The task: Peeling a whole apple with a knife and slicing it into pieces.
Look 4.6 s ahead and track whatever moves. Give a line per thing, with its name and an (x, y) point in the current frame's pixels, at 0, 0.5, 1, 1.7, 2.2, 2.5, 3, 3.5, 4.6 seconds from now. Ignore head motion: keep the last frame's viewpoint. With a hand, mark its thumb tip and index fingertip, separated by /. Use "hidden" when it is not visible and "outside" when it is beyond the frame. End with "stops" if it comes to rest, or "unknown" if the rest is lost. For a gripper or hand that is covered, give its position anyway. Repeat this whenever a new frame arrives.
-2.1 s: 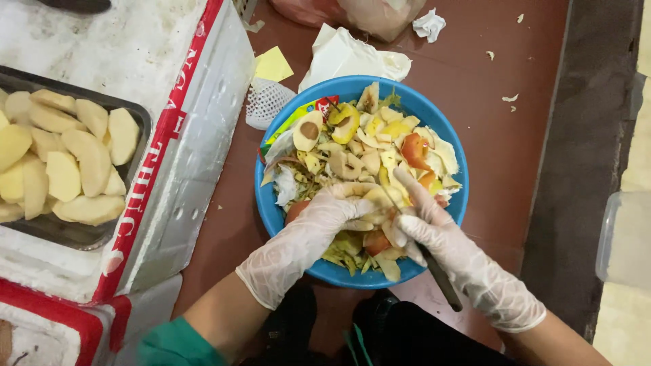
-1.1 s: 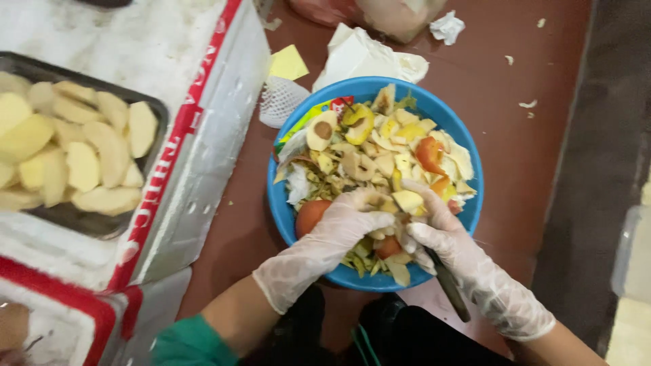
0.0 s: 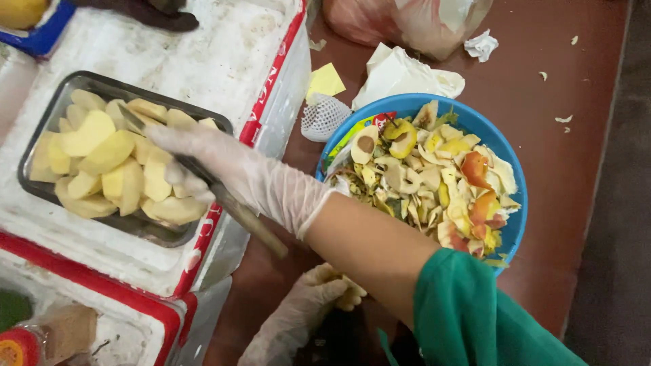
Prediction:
dark-bladed knife: (203, 178) (515, 199) (547, 249) (553, 271) (523, 263) (502, 247) (498, 224) (497, 207) (492, 190)
whole red apple: (371, 232) (371, 232) (371, 232) (374, 234) (437, 201) (446, 195) (456, 176) (466, 176) (477, 167)
peeled apple core piece: (344, 288) (345, 327) hidden hidden hidden hidden hidden hidden hidden
left hand: (346, 286)/(357, 280) (345, 331)/(343, 306) unknown
right hand: (151, 138)/(139, 133) (484, 151)/(458, 142) (546, 212)/(511, 200) (553, 241)/(542, 215) (533, 253)/(492, 200) (505, 268)/(493, 192) (501, 245)/(497, 180) (499, 221)/(499, 171) (482, 213)/(502, 153)

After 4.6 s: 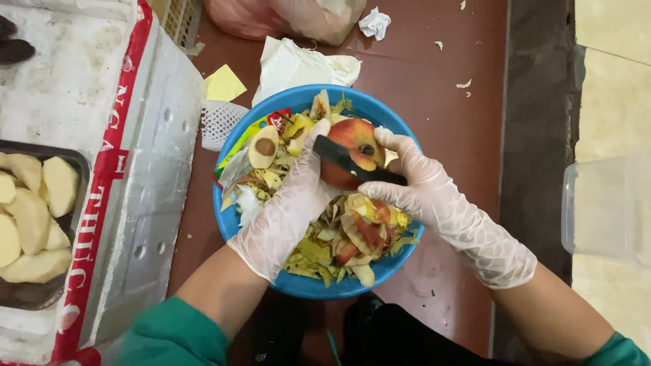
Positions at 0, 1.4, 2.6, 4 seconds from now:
dark-bladed knife: (368, 173) (385, 173) (376, 172) (363, 200)
whole red apple: (352, 153) (350, 168) (339, 156) (322, 175)
left hand: (327, 117)/(359, 126) (333, 142)/(336, 127) (356, 171)/(334, 127) (290, 143)/(327, 146)
right hand: (360, 198)/(373, 134) (364, 194)/(377, 130) (362, 179)/(374, 129) (367, 212)/(367, 152)

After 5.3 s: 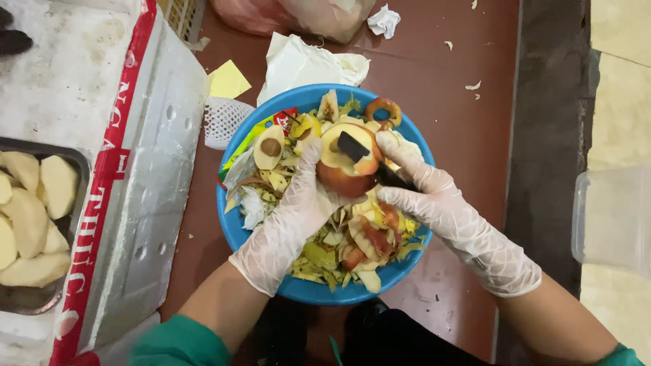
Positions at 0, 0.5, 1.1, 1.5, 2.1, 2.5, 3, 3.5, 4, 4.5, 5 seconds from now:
dark-bladed knife: (387, 176) (387, 181) (395, 180) (392, 173) (397, 193) (392, 192) (382, 190) (388, 205) (380, 189) (388, 188) (398, 177)
whole red apple: (348, 161) (344, 179) (353, 175) (353, 171) (346, 182) (342, 180) (338, 183) (337, 192) (340, 179) (343, 177) (349, 164)
left hand: (314, 138)/(347, 141) (327, 135)/(353, 144) (337, 130)/(353, 145) (323, 142)/(348, 151) (323, 147)/(347, 150) (313, 138)/(359, 144) (316, 144)/(358, 141) (330, 137)/(356, 154) (310, 138)/(363, 148) (313, 136)/(363, 135) (313, 127)/(359, 137)
right hand: (378, 193)/(383, 136) (390, 200)/(378, 159) (386, 211)/(376, 159) (380, 191)/(374, 147) (385, 196)/(374, 148) (383, 198)/(378, 161) (377, 207)/(368, 166) (374, 213)/(365, 161) (371, 205)/(372, 160) (379, 193)/(372, 153) (382, 178)/(385, 139)

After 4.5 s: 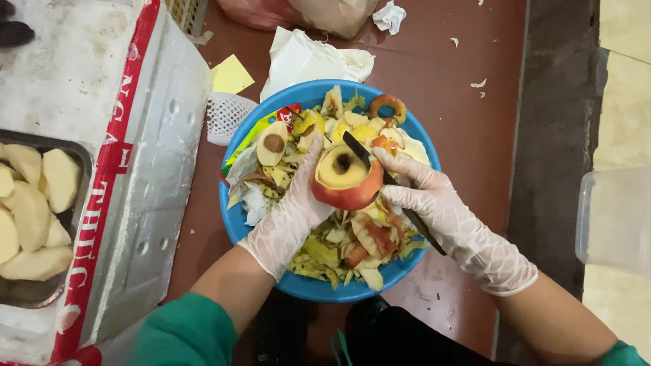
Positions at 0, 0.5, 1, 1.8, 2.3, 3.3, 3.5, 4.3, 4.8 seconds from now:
dark-bladed knife: (393, 187) (403, 177) (388, 183) (400, 208) (382, 201) (398, 215) (401, 212) (411, 216) (377, 222)
whole red apple: (347, 176) (354, 162) (346, 173) (342, 191) (339, 183) (340, 193) (344, 186) (309, 197) (326, 196)
left hand: (317, 133)/(368, 134) (317, 125)/(364, 135) (317, 137)/(366, 134) (324, 131)/(371, 149) (316, 149)/(349, 142) (321, 140)/(353, 147) (324, 131)/(356, 142) (273, 147)/(323, 157) (305, 142)/(344, 150)
right hand: (384, 192)/(377, 152) (387, 177)/(391, 138) (384, 194)/(376, 154) (388, 207)/(380, 175) (370, 215)/(369, 163) (386, 198)/(375, 174) (391, 190)/(381, 176) (401, 194)/(398, 204) (360, 239)/(357, 176)

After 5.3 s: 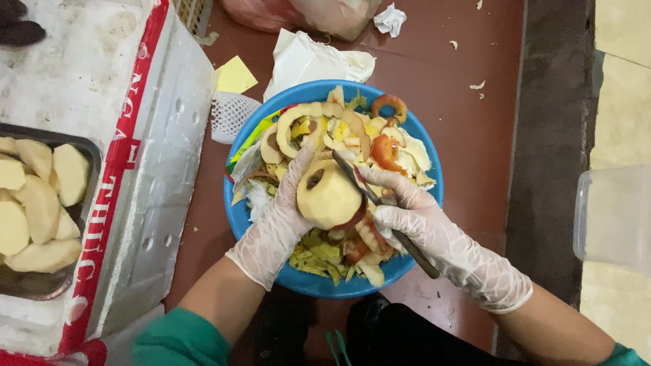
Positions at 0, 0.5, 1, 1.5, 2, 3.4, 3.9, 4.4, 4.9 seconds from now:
dark-bladed knife: (382, 210) (386, 201) (382, 200) (389, 209) (387, 195) (390, 202) (388, 192) (392, 197) (390, 190)
whole red apple: (331, 194) (339, 188) (339, 194) (335, 190) (337, 182) (336, 182) (342, 180) (345, 183) (346, 178)
left hand: (314, 128)/(359, 144) (302, 138)/(349, 152) (322, 142)/(346, 146) (324, 134)/(350, 149) (309, 127)/(355, 146) (321, 119)/(360, 138) (346, 173)/(354, 141) (353, 190)/(350, 145) (359, 189)/(354, 141)
right hand: (372, 216)/(365, 170) (374, 209)/(376, 167) (374, 213)/(368, 175) (371, 208)/(365, 166) (367, 208)/(371, 165) (378, 205)/(371, 163) (368, 207)/(372, 152) (377, 202)/(375, 159) (371, 207)/(371, 161)

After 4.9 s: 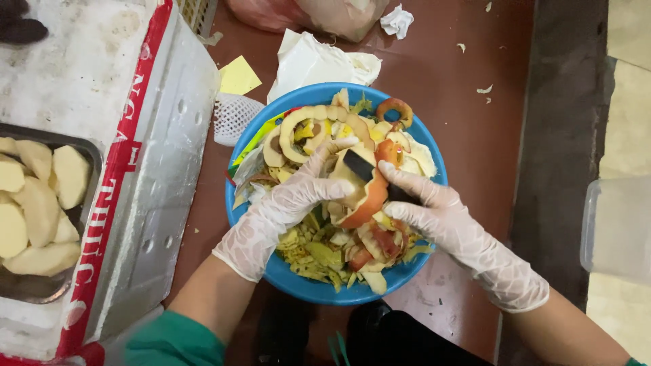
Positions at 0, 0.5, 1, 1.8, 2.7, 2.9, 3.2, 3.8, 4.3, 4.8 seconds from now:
left hand: (364, 193)/(360, 143) (352, 188)/(346, 133) (363, 201)/(354, 135) (365, 200)/(362, 139) (367, 207)/(358, 121) (368, 199)/(363, 134) (367, 204)/(362, 135) (366, 202)/(360, 124) (367, 199)/(363, 135) (366, 203)/(365, 137)
right hand: (376, 211)/(377, 164) (381, 204)/(384, 155) (387, 202)/(386, 155) (375, 211)/(380, 160) (386, 206)/(389, 162) (376, 211)/(382, 160) (378, 209)/(383, 161) (384, 208)/(389, 162) (375, 219)/(381, 159) (384, 214)/(385, 159)

